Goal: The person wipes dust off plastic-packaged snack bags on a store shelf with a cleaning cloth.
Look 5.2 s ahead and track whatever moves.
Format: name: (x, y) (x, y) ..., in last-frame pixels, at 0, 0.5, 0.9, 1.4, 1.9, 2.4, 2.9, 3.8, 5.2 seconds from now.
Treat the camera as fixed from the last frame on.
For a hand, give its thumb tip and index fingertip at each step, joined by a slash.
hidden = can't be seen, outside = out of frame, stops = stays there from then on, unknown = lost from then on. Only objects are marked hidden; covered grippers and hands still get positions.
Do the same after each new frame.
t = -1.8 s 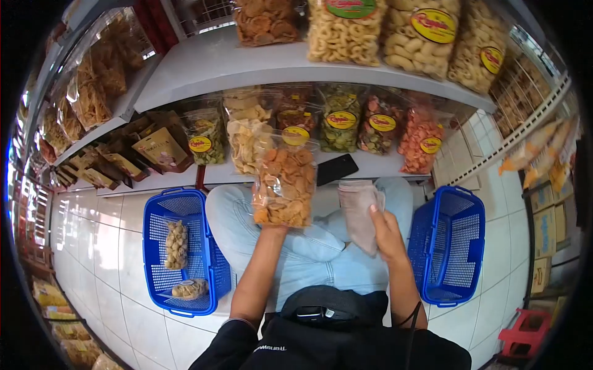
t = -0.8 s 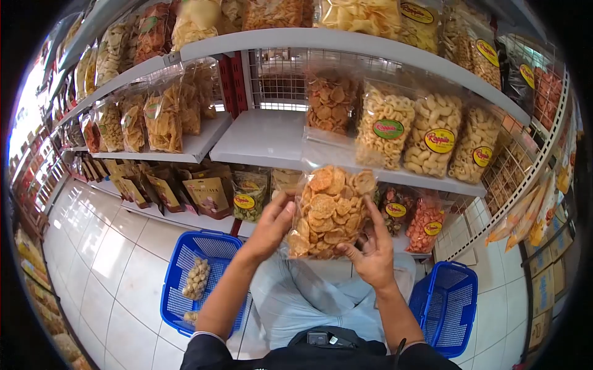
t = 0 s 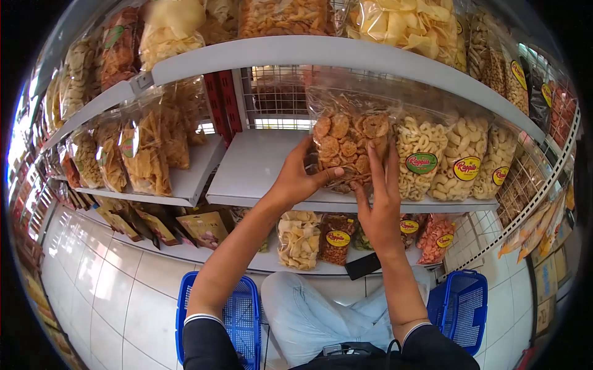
left hand: (344, 171)/(324, 138) (347, 172)/(317, 139) (346, 182)/(318, 138) (347, 181)/(323, 141) (355, 183)/(327, 140) (366, 173)/(313, 133) (363, 168)/(311, 131) (370, 156)/(328, 126) (444, 282)/(452, 260)
right hand: (360, 184)/(372, 143) (360, 189)/(369, 155) (402, 194)/(444, 159) (402, 196)/(442, 168) (401, 196)/(438, 166) (401, 194)/(433, 166) (399, 196)/(429, 165) (413, 200)/(444, 166) (499, 212)/(525, 199)

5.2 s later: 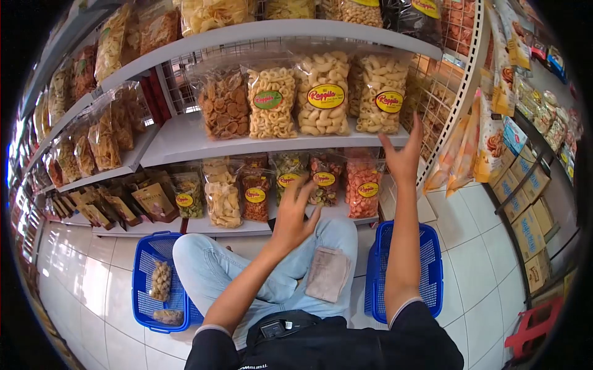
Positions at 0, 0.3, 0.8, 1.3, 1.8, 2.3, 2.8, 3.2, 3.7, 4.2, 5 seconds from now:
grey cleaning cloth: (327, 274) (327, 274) (327, 274) (327, 274) (327, 279) (311, 277) (254, 232) (225, 237) (222, 243) (232, 252) (239, 262)
left hand: (320, 207)/(315, 180) (337, 132)/(336, 100) (338, 133)/(343, 106) (185, 228)/(176, 211) (187, 302)/(177, 293) (186, 306)/(179, 302) (178, 261)/(166, 245) (207, 249)/(211, 235) (200, 240)/(202, 229) (197, 231)/(195, 223) (145, 287)/(136, 274)
right hand: (384, 133)/(418, 113) (372, 117)/(406, 95) (369, 119)/(401, 96) (350, 203)/(357, 180) (311, 273)/(308, 251) (296, 258)/(295, 248) (236, 212)/(243, 202) (193, 251)/(199, 219) (206, 230)/(206, 225) (231, 241)/(230, 221) (227, 240)/(229, 245)

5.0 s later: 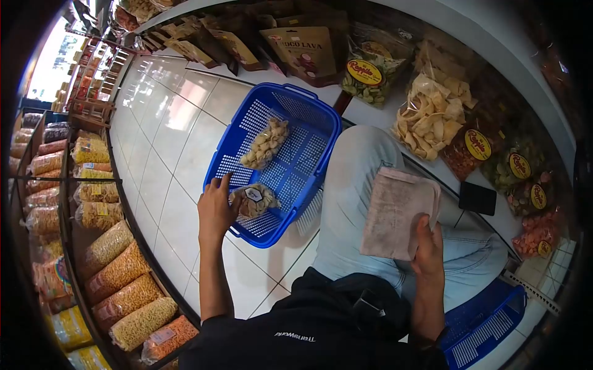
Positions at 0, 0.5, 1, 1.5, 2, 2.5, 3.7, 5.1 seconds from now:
grey cleaning cloth: (400, 215) (408, 218) (411, 224) (424, 229) (409, 215) (411, 252) (520, 215) (476, 201)
Chic Snack bag of pale round puffs: (265, 143) (265, 143) (265, 143) (280, 140) (273, 159) (378, 189) (467, 196) (463, 177)
left hand: (240, 197)/(232, 174) (229, 199)/(233, 176) (240, 187)/(242, 165) (269, 158)/(263, 137) (258, 174)/(252, 179) (354, 217)/(352, 226) (480, 174)/(477, 144) (439, 172)/(466, 173)
right hand: (426, 219)/(413, 204) (427, 222)/(417, 209) (423, 230)/(418, 217) (437, 233)/(430, 223) (422, 221)/(419, 207) (407, 252)/(424, 233) (505, 236)/(501, 216) (454, 225)/(464, 201)

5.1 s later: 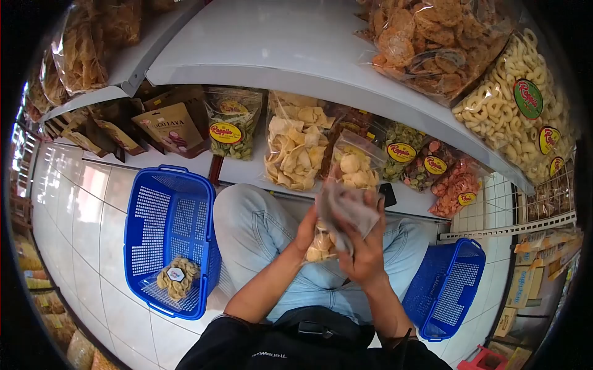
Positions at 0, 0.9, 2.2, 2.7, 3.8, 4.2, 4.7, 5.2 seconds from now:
grey cleaning cloth: (347, 213) (377, 181) (365, 271) (420, 197) (343, 234) (411, 215) (385, 236) (340, 254)
Chic Snack bag of pale round puffs: (345, 190) (330, 200) (355, 200) (353, 209) (349, 189) (347, 207) (346, 206) (338, 196)
left hand: (308, 201)/(339, 188) (296, 194)/(328, 175) (341, 213)/(340, 182) (338, 205)/(340, 178) (308, 195)/(334, 188) (317, 190)/(342, 184) (314, 189)/(340, 182) (309, 185)/(332, 180)
right hand: (337, 241)/(337, 217) (369, 210)/(365, 191) (393, 264)/(380, 238) (403, 220)/(402, 201) (333, 270)/(333, 246) (397, 237)/(398, 220) (368, 257)/(375, 244) (332, 275)/(332, 264)

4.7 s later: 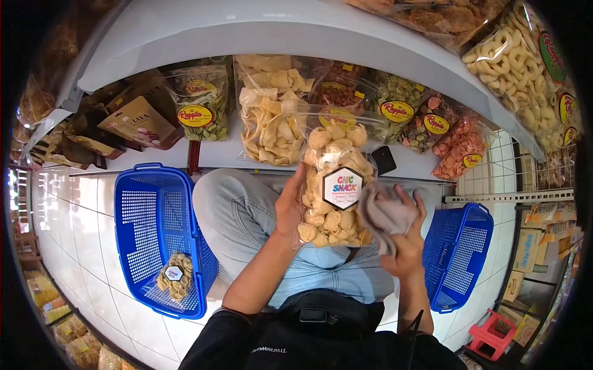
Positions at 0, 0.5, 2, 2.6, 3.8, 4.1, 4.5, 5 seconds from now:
grey cleaning cloth: (386, 215) (335, 239) (414, 156) (421, 203) (436, 258) (474, 277) (412, 271) (157, 211)
Chic Snack bag of pale round puffs: (335, 183) (326, 171) (349, 185) (368, 197) (396, 292) (386, 288) hidden hidden
left hand: (295, 167)/(326, 155) (288, 163)/(317, 152) (322, 195)/(327, 153) (357, 206)/(353, 163) (399, 333)/(404, 292) (373, 329)/(362, 285) unknown
right hand: (368, 241)/(375, 224) (329, 263)/(327, 251) (416, 167)/(407, 160) (422, 201)/(412, 187) (419, 297)/(425, 268) (462, 320)/(451, 267) (436, 285)/(424, 238) (146, 313)/(177, 77)

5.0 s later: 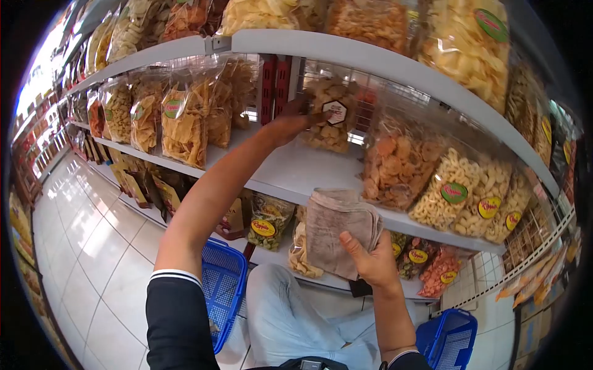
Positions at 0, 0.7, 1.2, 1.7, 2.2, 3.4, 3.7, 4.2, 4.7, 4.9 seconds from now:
grey cleaning cloth: (339, 231) (319, 198) (323, 197) (302, 269) (201, 286) (370, 303) (403, 295) (367, 288) (366, 262) (355, 272)
Chic Snack bag of pale round puffs: (329, 111) (340, 112) (341, 123) (341, 123) (341, 123) (341, 123) (341, 123) (341, 123) hidden hidden
Chic Snack bag of pale crackers: (197, 325) (197, 325) (197, 325) (197, 325) (197, 325) (339, 323) (372, 297) (353, 289) (353, 290) (346, 289)
left hand: (331, 116)/(320, 96) (340, 116)/(325, 98) (308, 118)/(299, 99) (188, 288)/(183, 276) (176, 323)/(165, 310) (361, 284)/(369, 271) (379, 299)/(385, 282) (349, 282)/(357, 269) (339, 271)/(357, 267) (334, 268)/(353, 265)
right hand: (342, 234)/(340, 221) (321, 197)/(321, 190) (329, 195)/(328, 187) (304, 269)/(311, 253) (208, 299)/(202, 288) (351, 317)/(351, 302) (389, 295)/(389, 288) (357, 308)/(357, 287) (360, 280)/(357, 261) (351, 296)/(347, 273)

